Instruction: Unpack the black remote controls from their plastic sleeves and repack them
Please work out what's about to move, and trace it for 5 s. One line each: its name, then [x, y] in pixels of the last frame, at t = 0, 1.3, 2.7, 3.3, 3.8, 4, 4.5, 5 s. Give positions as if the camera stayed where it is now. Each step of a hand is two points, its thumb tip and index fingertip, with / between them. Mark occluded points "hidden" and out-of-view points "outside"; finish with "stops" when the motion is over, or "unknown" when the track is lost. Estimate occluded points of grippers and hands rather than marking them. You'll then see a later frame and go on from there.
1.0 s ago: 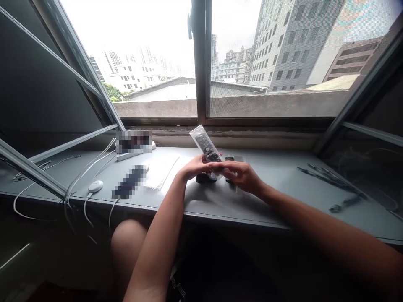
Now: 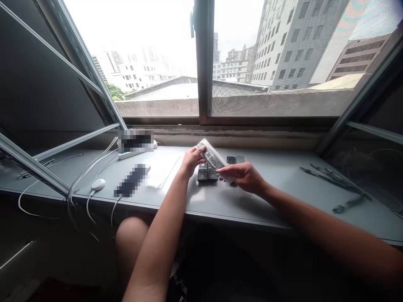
black remote control: [213, 157] [222, 166] [223, 170] stops
clear plastic sleeve: [215, 160] [223, 170] [225, 177] stops
clear plastic sleeve: hidden hidden [191, 147] [216, 167] [211, 153] [207, 153] [212, 155] [205, 153]
left hand: [206, 146]/[204, 148] [213, 155]/[212, 157] [194, 147]/[192, 141] [212, 166]/[217, 157] [197, 146]/[196, 135] [190, 144]/[189, 132] [193, 138]/[203, 141] [210, 150]/[216, 154]
right hand: [225, 180]/[218, 173] [220, 180]/[218, 179] [230, 161]/[230, 166] [223, 177]/[214, 177] [227, 166]/[223, 151] [229, 164]/[226, 164] [232, 160]/[228, 157] [230, 164]/[224, 163]

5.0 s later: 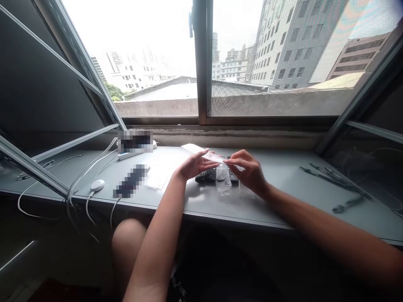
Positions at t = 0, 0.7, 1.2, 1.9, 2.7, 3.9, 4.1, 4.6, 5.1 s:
left hand: [209, 150]/[216, 154] [205, 149]/[205, 149] [204, 150]/[204, 150] [204, 150]/[204, 150] [200, 146]/[209, 148] [193, 144]/[204, 144] [194, 144]/[205, 145] [207, 150]/[213, 148] [206, 149]/[209, 149]
right hand: [229, 164]/[224, 164] [229, 162]/[223, 156] [227, 163]/[223, 156] [231, 160]/[226, 154] [224, 170]/[217, 159] [221, 174]/[214, 164] [221, 174]/[215, 165] [221, 177]/[213, 161] [221, 179]/[213, 164]

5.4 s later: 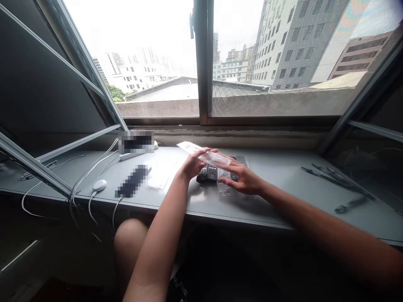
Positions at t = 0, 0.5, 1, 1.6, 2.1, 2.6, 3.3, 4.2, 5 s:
black remote control: [234, 175] [234, 175] [234, 171] [234, 171] [235, 160] [234, 154] [233, 150] [237, 155] [236, 153]
left hand: [208, 149]/[210, 150] [198, 143]/[199, 145] stops
right hand: [221, 181]/[213, 163] [228, 167]/[221, 157] [231, 188]/[225, 165] [234, 186]/[226, 169] [236, 158]/[230, 155] [243, 145]/[239, 154] [238, 158]/[233, 154] [242, 151]/[235, 151] [234, 158]/[234, 152]

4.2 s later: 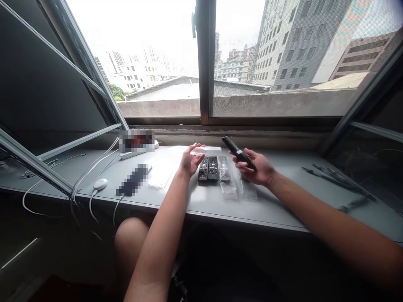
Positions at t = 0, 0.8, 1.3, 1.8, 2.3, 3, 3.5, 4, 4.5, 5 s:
black remote control: [239, 154] [238, 153] [237, 159] [239, 153] [241, 153] [229, 152] [230, 151] [225, 157] [216, 156] [212, 154]
clear plastic sleeve: [198, 149] [199, 149] [198, 150] [199, 149] [199, 149] [199, 148] [194, 146] [199, 150] [191, 142] [201, 144]
left hand: [197, 143]/[197, 144] [197, 144]/[198, 144] [197, 143]/[198, 144] [196, 143]/[197, 144] [197, 144]/[197, 144] [193, 143]/[195, 143] [189, 144]/[190, 143] [208, 148]/[207, 146] [205, 145]/[201, 144] [214, 152]/[213, 150]
right hand: [243, 150]/[236, 151] [235, 158]/[236, 152] [233, 162]/[235, 157] [238, 149]/[239, 154] [233, 160]/[233, 153] [230, 164]/[229, 152] [238, 151]/[234, 148] [233, 157]/[229, 155] [227, 163]/[228, 162] [226, 170]/[224, 157]

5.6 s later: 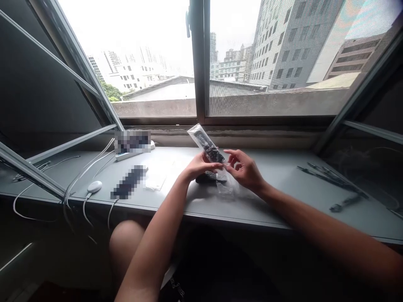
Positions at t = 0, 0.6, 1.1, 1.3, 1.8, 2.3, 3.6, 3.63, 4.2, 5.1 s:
black remote control: [209, 148] [204, 148] [210, 157] [209, 155] [208, 155] [206, 155] hidden hidden [232, 168] [232, 171]
clear plastic sleeve: [205, 144] [203, 146] [211, 157] [210, 156] [209, 156] [208, 155] [231, 164] [232, 164] [233, 175] [234, 179]
left hand: [222, 166]/[221, 151] [216, 161]/[219, 153] [206, 144]/[211, 150] [204, 145]/[207, 147] [202, 143]/[202, 146] [197, 141]/[201, 144] [204, 147]/[202, 147] [204, 147]/[202, 147] [204, 148]/[204, 148] [204, 152]/[205, 154]
right hand: [224, 165]/[223, 153] [222, 172]/[211, 161] [223, 170]/[218, 172] [221, 173]/[214, 174] [221, 173]/[216, 176] [221, 169]/[217, 174] [223, 172]/[215, 168] [223, 171]/[215, 168] [227, 169]/[223, 176] [227, 177]/[223, 162]

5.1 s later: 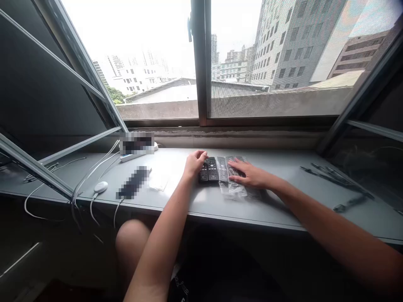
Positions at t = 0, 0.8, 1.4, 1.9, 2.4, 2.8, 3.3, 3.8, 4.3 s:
clear plastic sleeve: hidden hidden [172, 177] [171, 170] [215, 154] [204, 150] [202, 152] [197, 150] [196, 151]
left hand: [206, 153]/[207, 155] [198, 156]/[198, 157] [188, 159]/[183, 162] [187, 157]/[181, 156] [212, 153]/[210, 143] [189, 145]/[189, 140] [212, 156]/[214, 154] [204, 149]/[203, 148] [202, 150]/[201, 148]
right hand: [229, 178]/[225, 163] [228, 179]/[222, 167] [228, 175]/[222, 167] [220, 164]/[217, 159] [213, 167]/[209, 158] [222, 156]/[221, 156] [220, 163]/[214, 161] [222, 162]/[215, 156] [223, 160]/[216, 150]

